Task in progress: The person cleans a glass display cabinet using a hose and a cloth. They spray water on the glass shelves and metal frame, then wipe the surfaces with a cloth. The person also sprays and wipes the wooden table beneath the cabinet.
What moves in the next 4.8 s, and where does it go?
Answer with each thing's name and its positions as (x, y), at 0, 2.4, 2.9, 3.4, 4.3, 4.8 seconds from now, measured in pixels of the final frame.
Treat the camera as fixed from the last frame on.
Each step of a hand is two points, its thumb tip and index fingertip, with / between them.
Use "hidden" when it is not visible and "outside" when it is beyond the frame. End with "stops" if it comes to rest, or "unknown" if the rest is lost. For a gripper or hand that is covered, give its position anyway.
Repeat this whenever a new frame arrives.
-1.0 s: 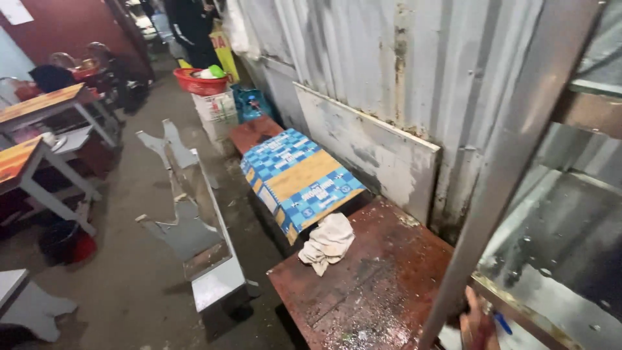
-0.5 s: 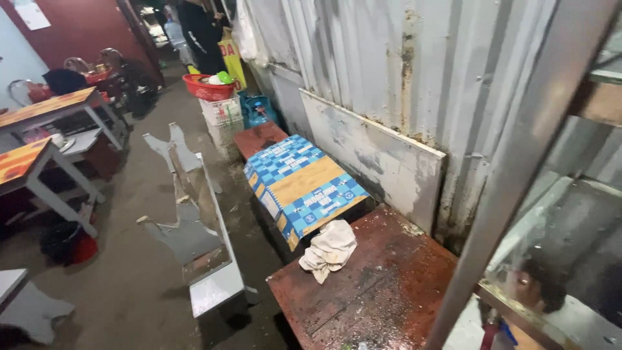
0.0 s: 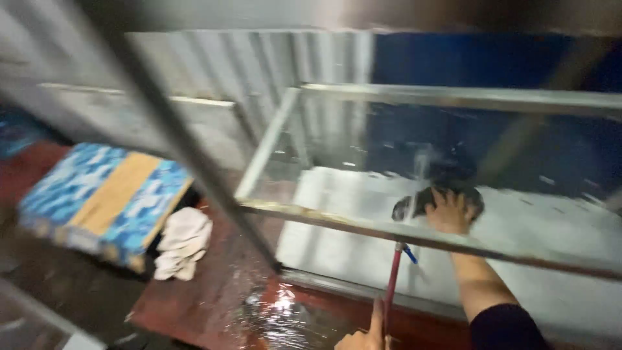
red hose with blue valve: (392, 287) (285, 247) outside outside (195, 302) (199, 285)
dark striped cloth: (435, 203) hidden outside outside (425, 306) (248, 299)
right hand: (430, 204)/(434, 188) (240, 110)/(248, 111) (230, 339)/(251, 319) (223, 331)/(236, 314) (438, 300)/(472, 308) (279, 314)/(289, 300)

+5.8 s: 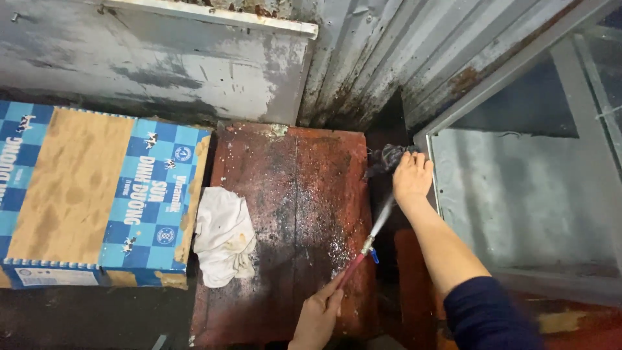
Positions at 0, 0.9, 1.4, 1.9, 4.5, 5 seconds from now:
red hose with blue valve: (350, 269) (362, 280) (372, 296) (357, 320) outside outside
dark striped cloth: (393, 158) (410, 261) (477, 287) (427, 261) (483, 319) (483, 319)
left hand: (339, 292)/(342, 272) (349, 299)/(353, 280) (358, 313)/(359, 295) (345, 342)/(345, 321) outside outside
right hand: (409, 165)/(408, 155) (434, 264)/(428, 253) (436, 290)/(455, 264) (432, 274)/(413, 249) (348, 332)/(346, 327) (472, 324)/(501, 304)

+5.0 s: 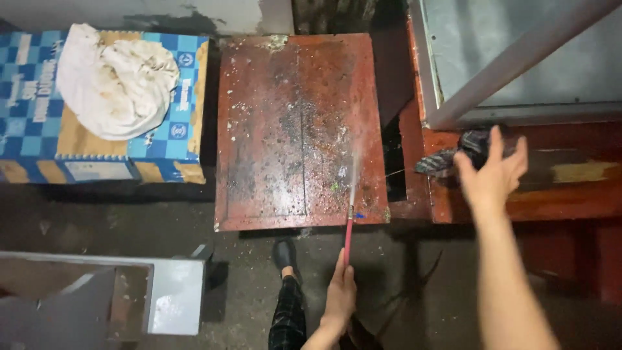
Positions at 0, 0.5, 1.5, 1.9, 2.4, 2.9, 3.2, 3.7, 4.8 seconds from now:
red hose with blue valve: (348, 243) (349, 239) (320, 250) (451, 281) outside outside (539, 280) (441, 237) (447, 187)
dark striped cloth: (465, 154) (465, 154) (465, 154) (465, 154) (465, 154) (465, 154) (465, 154) (471, 153) outside
left hand: (354, 279)/(350, 259) (352, 267)/(345, 247) (312, 283)/(315, 267) (444, 341)/(441, 304) outside outside (554, 319)/(543, 303) (433, 265)/(421, 261) (422, 195)/(424, 199)
right hand: (452, 158)/(482, 133) (359, 211)/(357, 203) (331, 226)/(315, 214) (493, 289)/(459, 269) outside outside (563, 225)/(557, 208) (507, 188)/(495, 165) outside

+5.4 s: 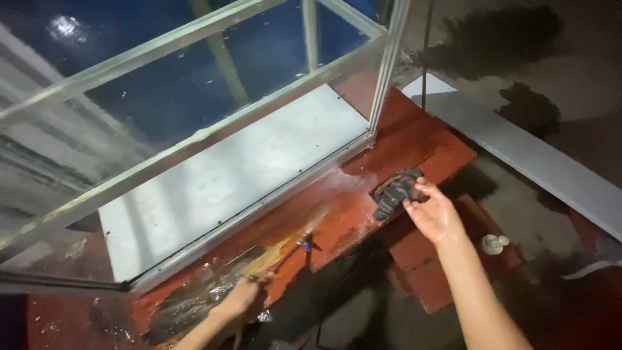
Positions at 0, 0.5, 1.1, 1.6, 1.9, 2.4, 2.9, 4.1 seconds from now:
red hose with blue valve: (285, 259) (304, 249) (410, 211) (399, 156) (420, 143) (396, 214) outside outside
dark striped cloth: (398, 192) (371, 200) (481, 157) (479, 143) (474, 141) (475, 142) (360, 196) (178, 312)
left hand: (267, 280)/(271, 279) (284, 267)/(283, 270) (408, 218)/(414, 219) (408, 161)/(400, 162) (428, 153)/(418, 155) (403, 230)/(391, 229) outside outside
right hand: (418, 189)/(421, 181) (396, 192)/(396, 186) (507, 148)/(509, 142) (497, 132)/(495, 126) (491, 127)/(488, 122) (489, 130)/(488, 126) (372, 180)/(372, 176) (260, 320)/(254, 315)

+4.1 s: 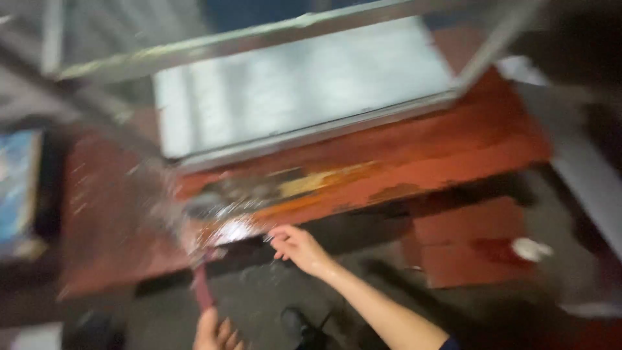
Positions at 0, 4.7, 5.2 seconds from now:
red pump bottle: (512, 251) (139, 240) (150, 234)
right hand: (277, 240)/(272, 234) (104, 226)/(123, 209) (114, 212)/(129, 204)

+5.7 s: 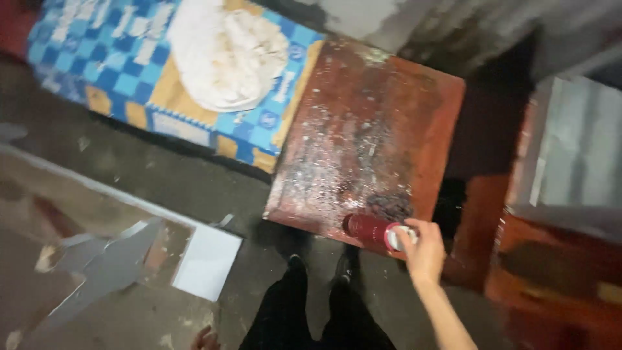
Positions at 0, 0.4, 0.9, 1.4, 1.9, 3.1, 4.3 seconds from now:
dark striped cloth: (390, 206) (390, 206) (390, 206) (384, 207) (353, 153) (362, 165) (320, 88)
red pump bottle: (377, 231) (608, 314) hidden hidden hidden hidden hidden
left hand: (214, 333)/(210, 324) (251, 302)/(246, 296) (276, 278)/(261, 255) (305, 199)/(305, 173) (322, 217)/(301, 175) (322, 221)/(307, 166) (301, 192)/(302, 176)
right hand: (398, 230)/(406, 223) outside (551, 285)/(574, 281) (385, 208)/(391, 202) (351, 147)/(351, 156) (346, 170)/(332, 159) (323, 101)/(311, 78)

